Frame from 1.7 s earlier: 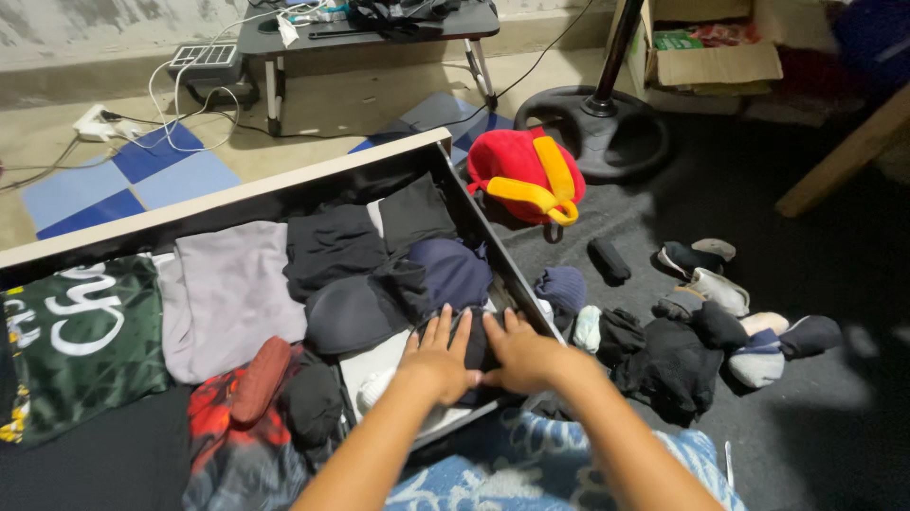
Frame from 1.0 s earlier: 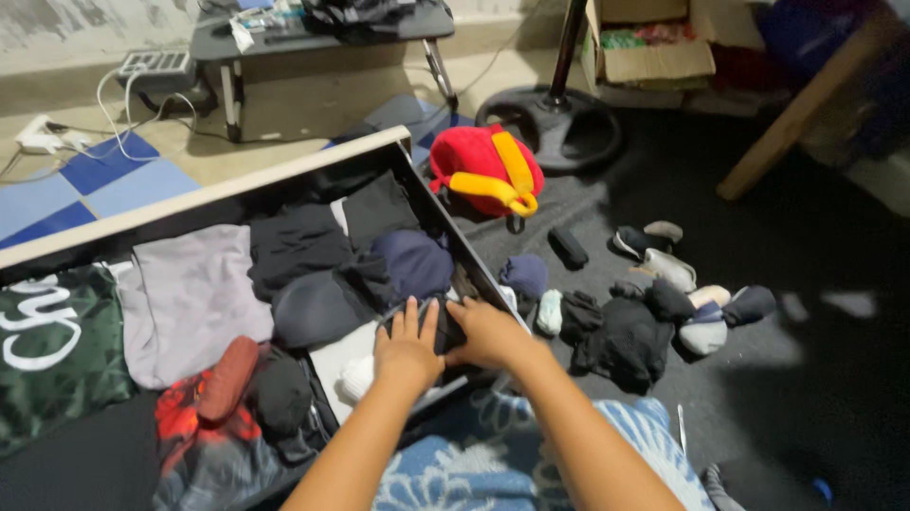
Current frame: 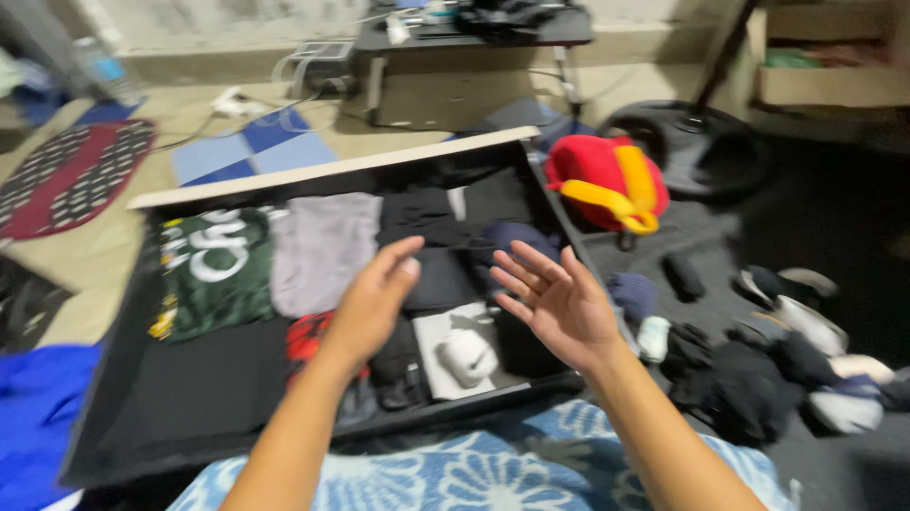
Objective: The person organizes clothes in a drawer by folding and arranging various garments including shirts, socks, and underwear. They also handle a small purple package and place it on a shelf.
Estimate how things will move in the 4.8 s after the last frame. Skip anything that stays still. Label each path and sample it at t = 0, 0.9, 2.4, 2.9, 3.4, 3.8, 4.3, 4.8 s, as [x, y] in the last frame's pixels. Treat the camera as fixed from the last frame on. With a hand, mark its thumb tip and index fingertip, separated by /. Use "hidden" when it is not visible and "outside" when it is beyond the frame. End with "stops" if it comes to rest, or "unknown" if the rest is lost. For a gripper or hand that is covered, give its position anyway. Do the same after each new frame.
rust-red rolled socks: [356, 316] [369, 309] outside stops
white rolled Nike socks: [466, 356] [446, 294] outside outside stops
black rolled socks: [394, 358] [399, 330] hidden hidden hidden hidden hidden outside
black bra with beige lace: hidden outside outside outside outside outside [256, 411] [441, 330]
left hand: [413, 268]/[422, 244] [364, 326]/[361, 290] outside outside outside outside [127, 441]/[225, 402] [406, 327]/[408, 296]
right hand: [569, 247]/[514, 245] [410, 357]/[402, 309] outside outside outside outside/[76, 507] [266, 389]/[259, 370] [436, 309]/[422, 292]

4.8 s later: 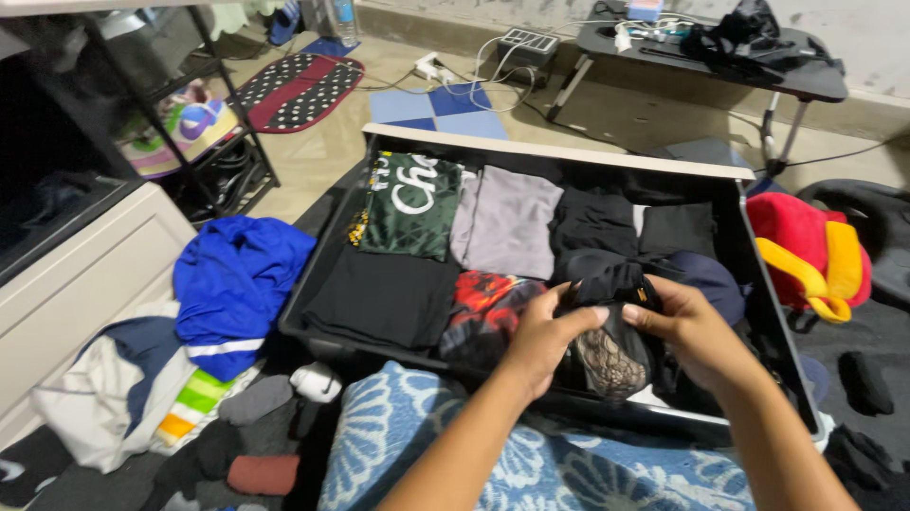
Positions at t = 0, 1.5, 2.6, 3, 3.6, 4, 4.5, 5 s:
black bra with beige lace: [611, 334] [614, 359] [624, 369] stops
black and gray socks with blue mark: [199, 483] [199, 483] outside outside [451, 336] [599, 307] [651, 346] [658, 366]
left hand: [601, 315]/[599, 288] [578, 362]/[574, 301] outside outside [356, 326]/[418, 298] [471, 271]/[500, 257] [571, 307]/[589, 298] [654, 384]/[658, 356]
right hand: [625, 311]/[607, 291] [586, 316]/[595, 284] [241, 505]/[225, 498] [259, 483]/[250, 470] [522, 326]/[511, 303] [751, 335]/[727, 320] [721, 399]/[706, 331] [679, 391]/[685, 338]

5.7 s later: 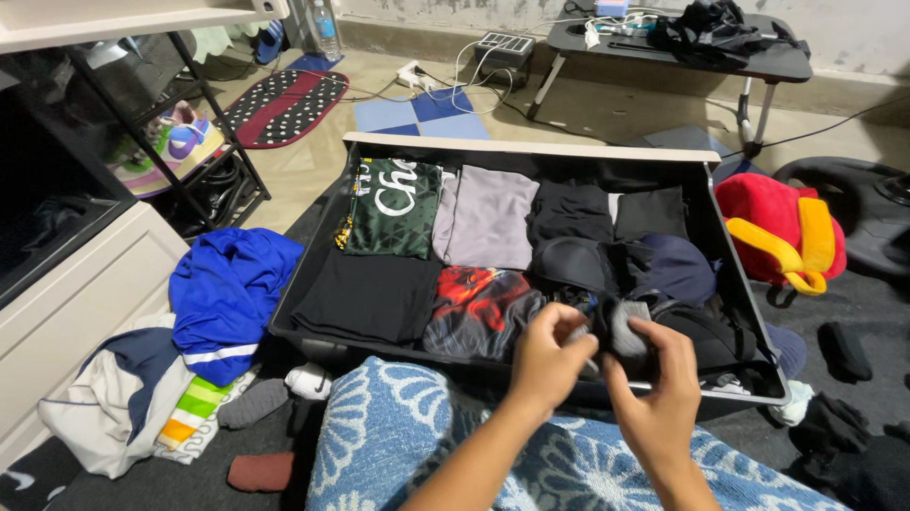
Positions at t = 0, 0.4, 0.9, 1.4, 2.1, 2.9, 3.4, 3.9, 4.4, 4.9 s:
black and gray socks with blue mark: [611, 329] [627, 335] [647, 349] [762, 363] hidden hidden hidden hidden hidden hidden
off-white garment with navy panel: [117, 397] [117, 397] [117, 397] [117, 397] [117, 397] [117, 397] [116, 422] [102, 468] outside outside
folded green-orange striped and patterned cloths: [196, 412] [196, 412] [196, 412] [196, 412] [196, 412] [196, 412] [195, 440] [199, 466] outside outside
left hand: [593, 339]/[585, 321] [621, 343]/[618, 317] [619, 325]/[633, 329] [620, 342]/[627, 331] [576, 336]/[581, 325] [154, 488]/[124, 499] [140, 444]/[168, 439] [145, 496]/[154, 485] outside outside
right hand: [612, 359]/[638, 327] [625, 359]/[665, 314] [669, 369]/[673, 322] [768, 365]/[783, 343] [738, 315]/[747, 291] [280, 374]/[266, 359] [273, 396]/[270, 377] [272, 395]/[270, 377] [270, 411]/[268, 394] [271, 421]/[270, 399]

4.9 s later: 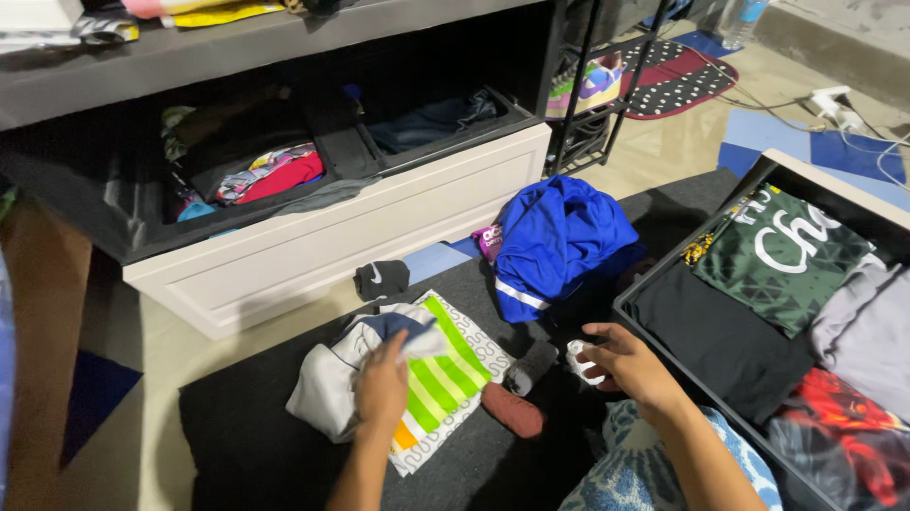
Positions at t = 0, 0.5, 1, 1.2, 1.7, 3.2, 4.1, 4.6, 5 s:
off-white garment with navy panel: [348, 369] [258, 376] [295, 401] [295, 401] [295, 401] hidden [270, 425] [393, 372] [647, 327]
folded green-orange striped and patterned cloths: [438, 376] [438, 376] [427, 370] [438, 366] [564, 268] [775, 299] outside stops
left hand: [407, 359]/[402, 326] [283, 364]/[273, 332] [383, 407]/[369, 427] [411, 400]/[396, 375] [526, 298]/[522, 267] [671, 369]/[721, 295] [374, 448]/[336, 377] [376, 374]/[372, 351] [613, 364]/[653, 320]
right hand: [587, 348]/[585, 330] [583, 346]/[579, 331] [577, 344]/[574, 328] [579, 343]/[575, 327] [612, 310]/[629, 274] [712, 397]/[747, 307] [627, 353]/[635, 324] [563, 383]/[561, 358] [763, 336]/[710, 311]

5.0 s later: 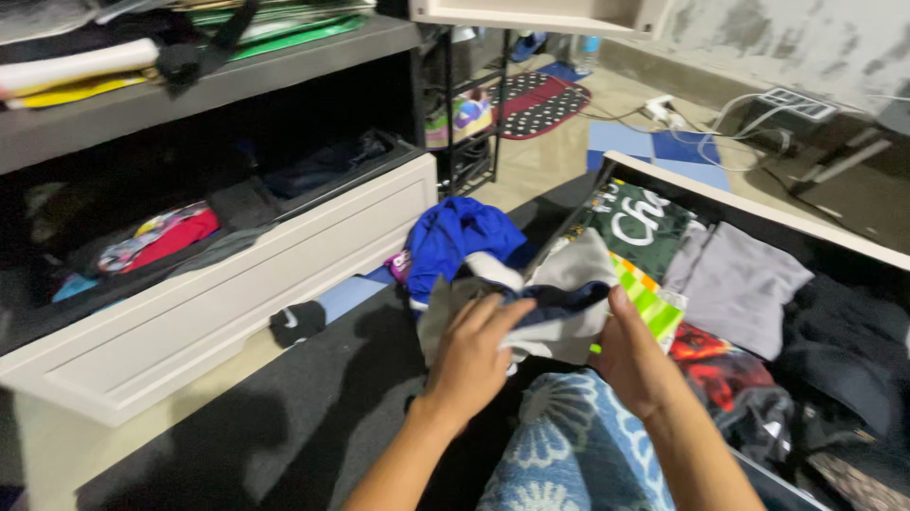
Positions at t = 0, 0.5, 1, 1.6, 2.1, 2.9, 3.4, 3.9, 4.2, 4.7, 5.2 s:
off-white garment with navy panel: [529, 305] [658, 320] [821, 227] [721, 367] [707, 388] [812, 333] [718, 329] [686, 359] [769, 285] [687, 382] [673, 366]
left hand: [507, 342]/[528, 297] [582, 250]/[579, 230] [664, 129]/[671, 114] [574, 369]/[590, 376] [646, 308]/[628, 310] [668, 216]/[690, 222] [586, 281]/[583, 235] [554, 298]/[545, 285] [576, 226]/[581, 207] [534, 335]/[515, 350] [561, 285]/[544, 284]
right hand: [611, 294]/[578, 283] [785, 329]/[778, 312] outside outside [839, 421]/[862, 445] outside [856, 455]/[856, 431] [846, 462]/[845, 415] outside [883, 497]/[897, 501] [766, 481]/[770, 505]

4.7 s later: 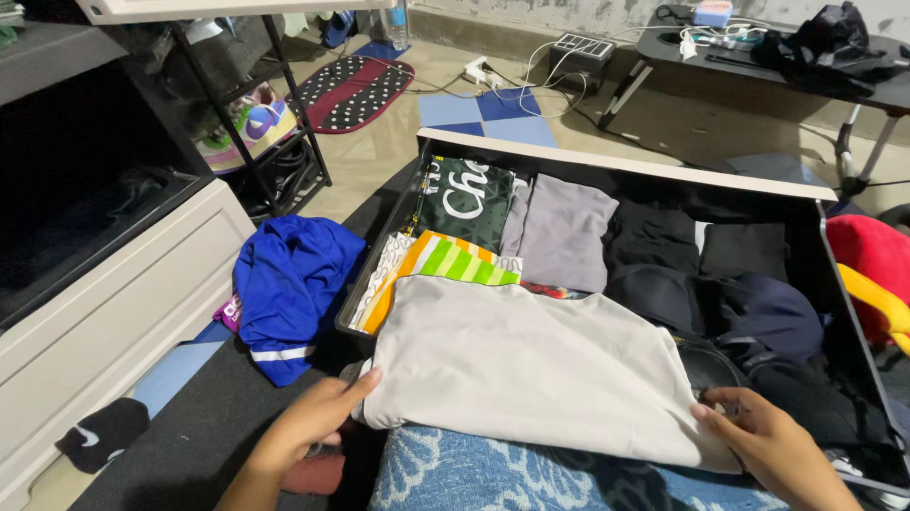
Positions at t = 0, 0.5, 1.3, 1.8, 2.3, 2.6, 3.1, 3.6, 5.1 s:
off-white garment with navy panel: [533, 369] [513, 365] [593, 368] [592, 242] [539, 345] [549, 361] [547, 288] [478, 294] [454, 306]
left hand: [373, 382]/[364, 401] [371, 329]/[360, 328] [506, 231]/[561, 309] [472, 207]/[486, 182] [475, 296]/[457, 276] [486, 320]/[450, 319] [474, 270]/[468, 240] [430, 285]/[427, 234] [288, 310]/[233, 288]
right hand: [702, 414]/[714, 407] [616, 444]/[627, 460] [737, 298]/[676, 284] [720, 210]/[694, 195] [616, 380]/[624, 389] [626, 388]/[644, 410] [602, 318]/[599, 312] [517, 333]/[554, 300] [511, 329]/[515, 294]

